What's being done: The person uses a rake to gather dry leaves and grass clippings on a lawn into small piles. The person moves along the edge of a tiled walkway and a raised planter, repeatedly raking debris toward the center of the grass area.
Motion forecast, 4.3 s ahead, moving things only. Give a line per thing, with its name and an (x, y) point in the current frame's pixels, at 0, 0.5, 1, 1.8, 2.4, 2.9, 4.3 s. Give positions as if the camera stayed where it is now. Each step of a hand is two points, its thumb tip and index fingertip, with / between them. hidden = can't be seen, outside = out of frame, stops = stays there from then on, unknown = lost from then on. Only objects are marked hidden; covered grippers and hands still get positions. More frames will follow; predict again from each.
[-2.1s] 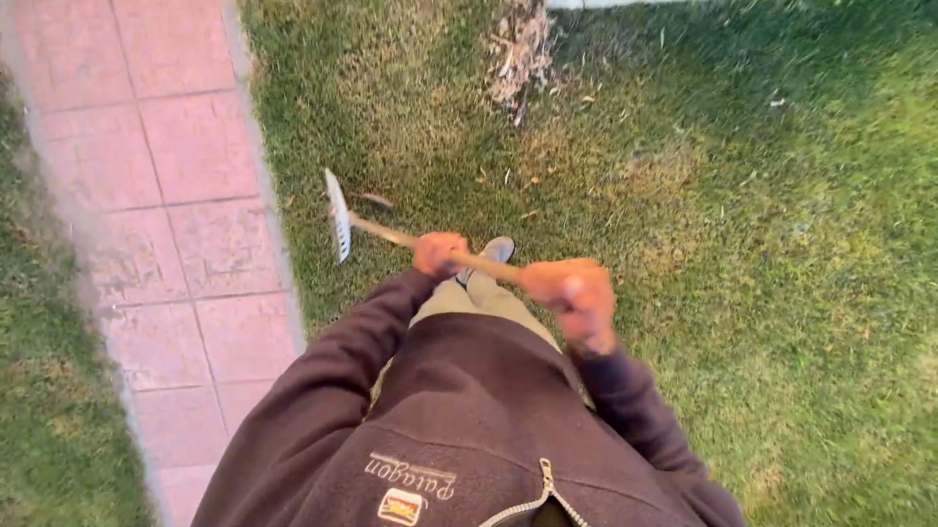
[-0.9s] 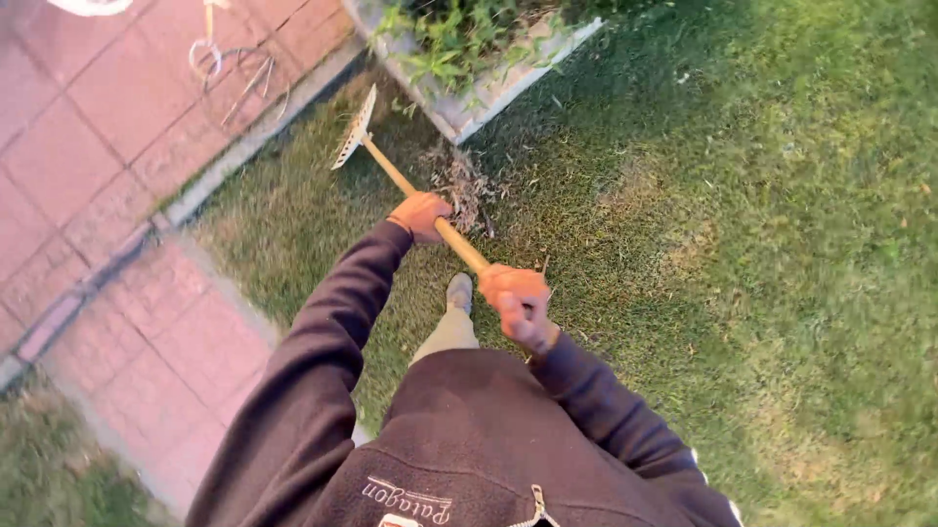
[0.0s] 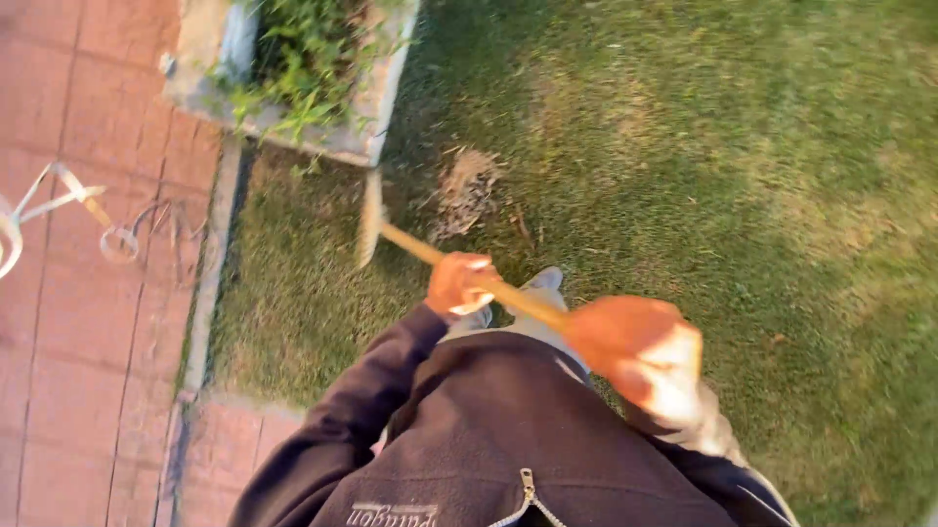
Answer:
wooden-handled rake: (425, 252) (525, 247) (507, 241) (606, 209) (482, 144) (431, 102) (571, 6)
pile of dry leaves and clippings: (466, 190) (500, 181) (572, 187) stops
left hand: (491, 291)/(482, 286) (585, 272)/(570, 278) (543, 261)/(543, 264) (648, 266)/(642, 253) (546, 189)/(541, 190) (505, 166)/(494, 167) (602, 112)/(604, 110)
right hand: (605, 372)/(593, 366) (715, 357)/(716, 388) (706, 344)/(704, 343) outside (695, 146)/(695, 178) (623, 116)/(618, 116) outside

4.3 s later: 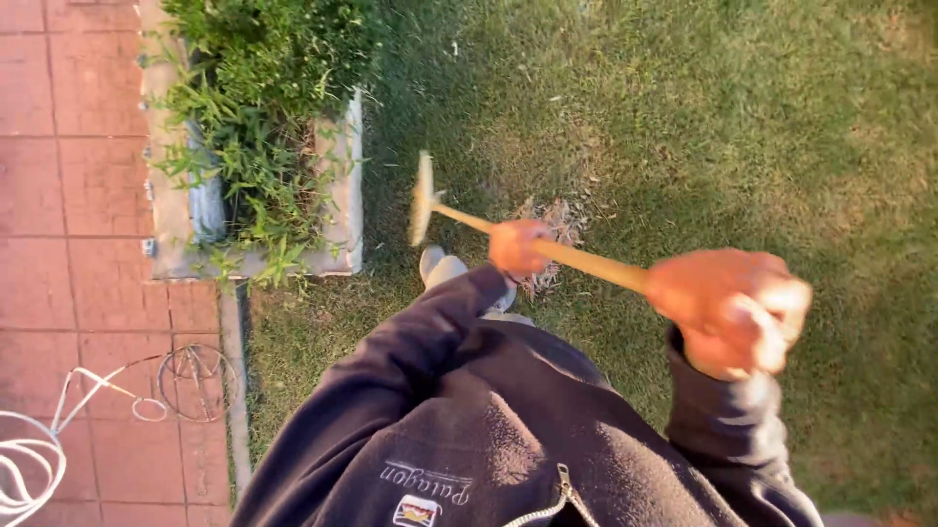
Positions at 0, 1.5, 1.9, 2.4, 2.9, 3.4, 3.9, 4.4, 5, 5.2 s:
wooden-handled rake: (482, 225) outside outside outside outside outside outside outside outside outside
left hand: (546, 248)/(547, 246) (589, 57)/(583, 60) (525, 28)/(513, 40) outside outside outside outside outside outside outside
right hand: (723, 321)/(715, 333) outside outside outside outside outside outside outside outside outside

